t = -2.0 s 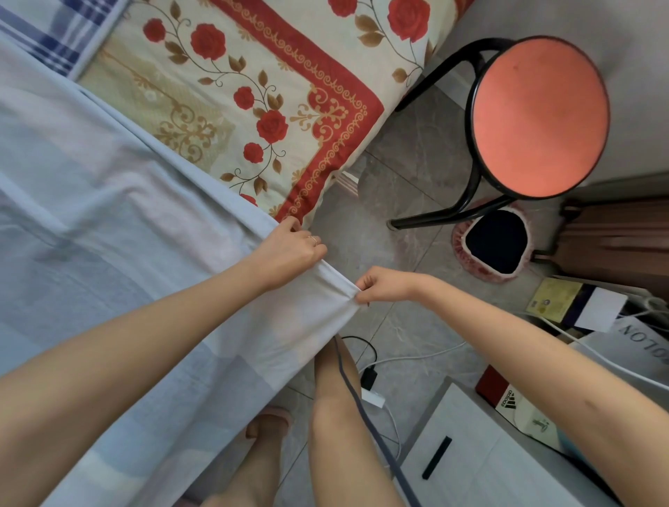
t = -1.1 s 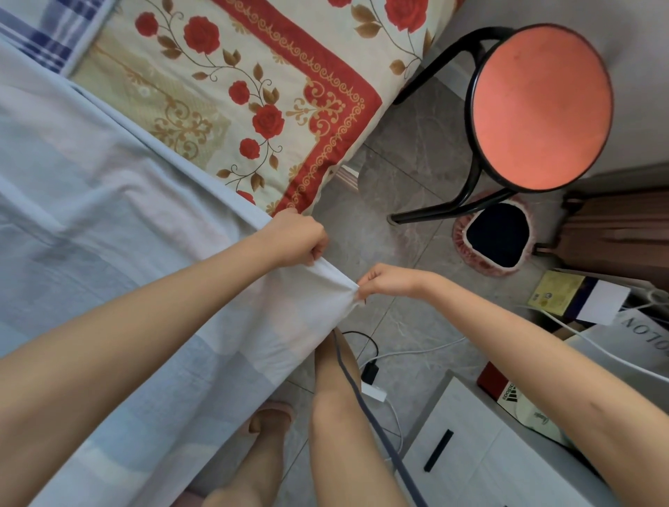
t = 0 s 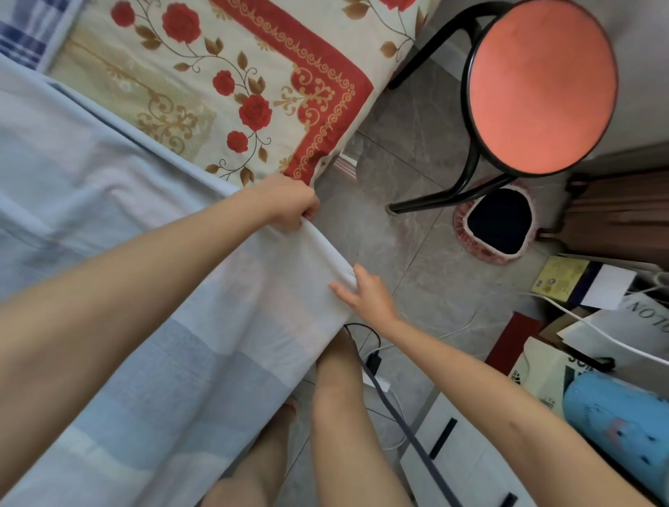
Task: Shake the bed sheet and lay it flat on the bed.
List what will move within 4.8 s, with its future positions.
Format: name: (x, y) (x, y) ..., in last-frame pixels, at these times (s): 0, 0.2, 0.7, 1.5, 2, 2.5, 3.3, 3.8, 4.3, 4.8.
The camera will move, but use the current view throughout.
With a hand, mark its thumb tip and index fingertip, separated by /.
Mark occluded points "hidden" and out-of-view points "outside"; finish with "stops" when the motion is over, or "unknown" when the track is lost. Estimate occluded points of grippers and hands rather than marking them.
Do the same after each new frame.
light blue striped bed sheet: (157, 303) (159, 305) (115, 274) outside outside outside outside outside outside outside
left hand: (294, 214)/(304, 218) (306, 215)/(308, 211) (237, 233)/(239, 210) (35, 243)/outside outside outside outside outside outside outside
right hand: (332, 281)/(354, 288) (337, 285)/(352, 292) (359, 237)/(355, 221) (102, 175)/(43, 147) outside outside outside outside outside (113, 228)/(64, 215)

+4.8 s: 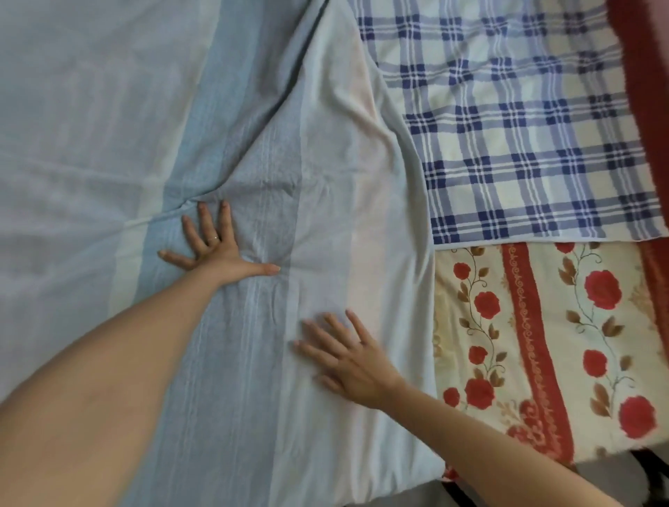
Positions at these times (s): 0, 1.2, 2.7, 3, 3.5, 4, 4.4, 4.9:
light blue striped bed sheet: (204, 209) (266, 348) (213, 207) (104, 208) outside outside outside (11, 43)
left hand: (285, 273)/(221, 200) (370, 492)/(387, 434) (275, 266)/(214, 195) (214, 263)/(185, 206) outside outside outside outside
right hand: (324, 366)/(309, 328) (422, 440)/(434, 437) (315, 256)/(342, 210) (214, 185)/(236, 147) outside outside outside outside

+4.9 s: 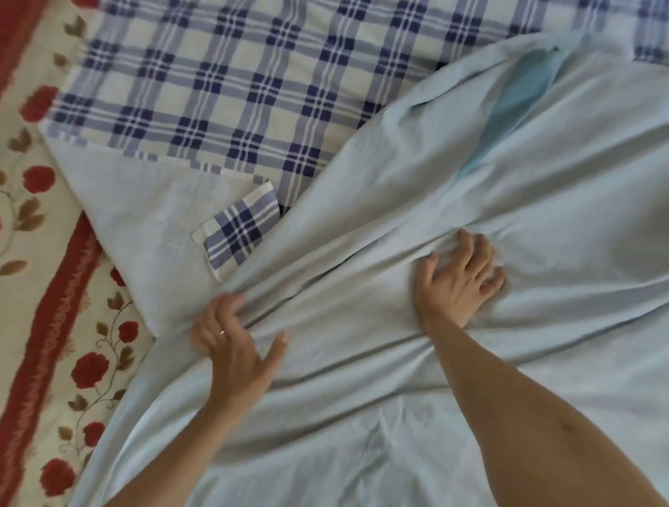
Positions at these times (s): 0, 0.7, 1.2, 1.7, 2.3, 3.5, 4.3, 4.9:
light blue striped bed sheet: (429, 303) (535, 283) (495, 240) (500, 168) (547, 168) (483, 93) (466, 145) (423, 218)
left hand: (290, 325)/(249, 291) (452, 223)/(455, 180) (378, 37)/(379, 42) (423, 9)/(407, 36) (542, 57)/(529, 59) outside (314, 33)/(309, 27) (271, 188)/(272, 159)
right hand: (433, 258)/(463, 236) (436, 254)/(468, 234) (454, 186)/(474, 204) (442, 155)/(464, 161) (438, 154)/(457, 170) (441, 153)/(461, 154) (442, 161)/(461, 159) (439, 151)/(459, 156)

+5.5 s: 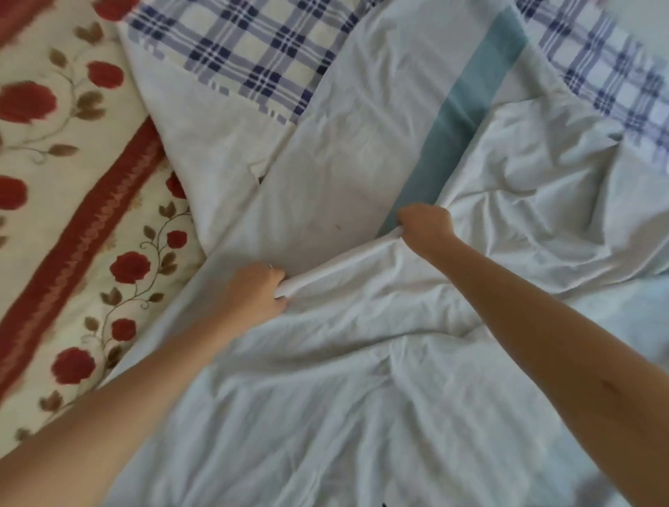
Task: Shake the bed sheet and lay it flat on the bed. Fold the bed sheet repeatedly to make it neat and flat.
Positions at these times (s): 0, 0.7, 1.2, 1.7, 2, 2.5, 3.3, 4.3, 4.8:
light blue striped bed sheet: (408, 314) (330, 307) (317, 312) (315, 299) (312, 304) (316, 304) (351, 326) (468, 303) (517, 225)
left hand: (287, 293)/(278, 284) (218, 290)/(198, 280) (214, 275)/(193, 276) (201, 263)/(175, 268) (193, 264)/(192, 269) (185, 261)/(177, 269) (176, 265)/(183, 253) (425, 321)/(421, 244) (498, 224)/(470, 152)
right hand: (414, 221)/(403, 217) (347, 133)/(339, 126) (309, 153)/(303, 157) (288, 146)/(289, 146) (294, 133)/(296, 137) (293, 137)/(299, 141) (337, 241)/(340, 199) (447, 355)/(469, 324) (571, 211)/(602, 207)

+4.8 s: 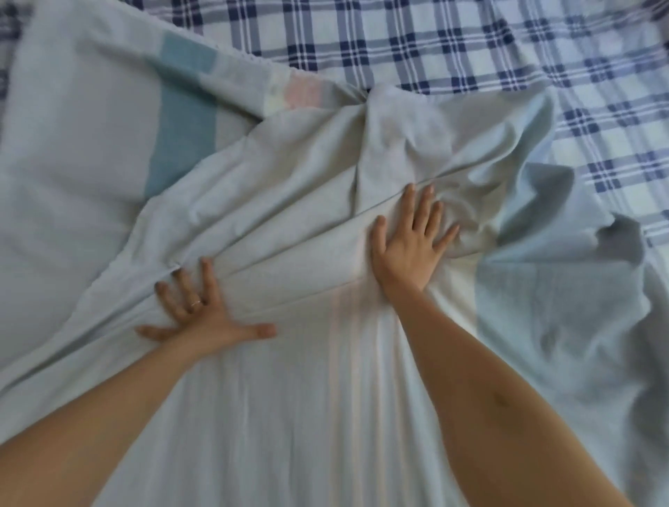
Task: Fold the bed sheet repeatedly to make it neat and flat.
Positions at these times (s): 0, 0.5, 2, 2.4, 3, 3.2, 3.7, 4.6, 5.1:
light blue striped bed sheet: (324, 293) (331, 244) (366, 255) (357, 276) (435, 193) (426, 199) (395, 151) (460, 276) (547, 283)
left hand: (285, 329)/(204, 254) (287, 152)/(243, 119) (314, 108)/(372, 53) (325, 158)/(343, 160) (328, 167)/(378, 148) (317, 221)/(352, 199) outside (485, 178)/(488, 93) (567, 174)/(579, 159)
right hand: (381, 219)/(413, 187) (384, 226)/(412, 194) (491, 270)/(513, 275) (496, 285)/(486, 274) outside outside outside outside outside

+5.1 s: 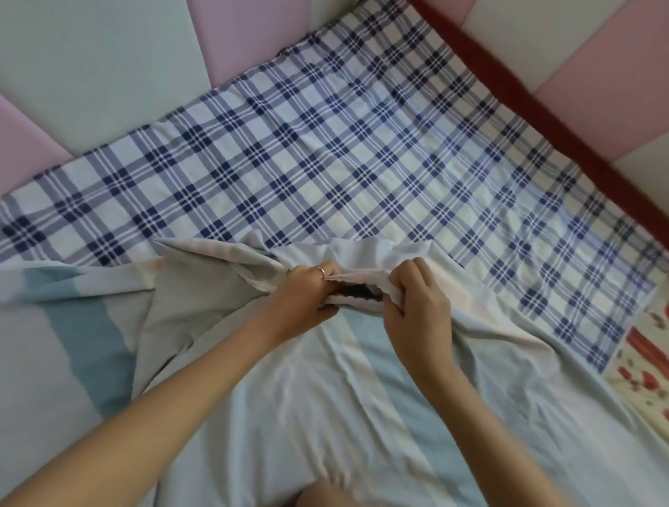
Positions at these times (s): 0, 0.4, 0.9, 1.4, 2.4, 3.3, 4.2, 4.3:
light blue striped bed sheet: (334, 382) (323, 307) (357, 329) (382, 339) (425, 355) (442, 344) (433, 335) (434, 333)
left hand: (333, 300)/(336, 286) (269, 141)/(274, 138) (342, 301)/(350, 272) (347, 313)/(353, 307) (465, 290)/(454, 288) (483, 242)/(474, 247) (446, 244)/(438, 229) (444, 237)/(432, 227)
right hand: (395, 290)/(396, 293) (330, 147)/(341, 135) (446, 304)/(447, 291) (487, 291)/(486, 282) (466, 337)/(488, 326) (467, 339)/(481, 333) stops

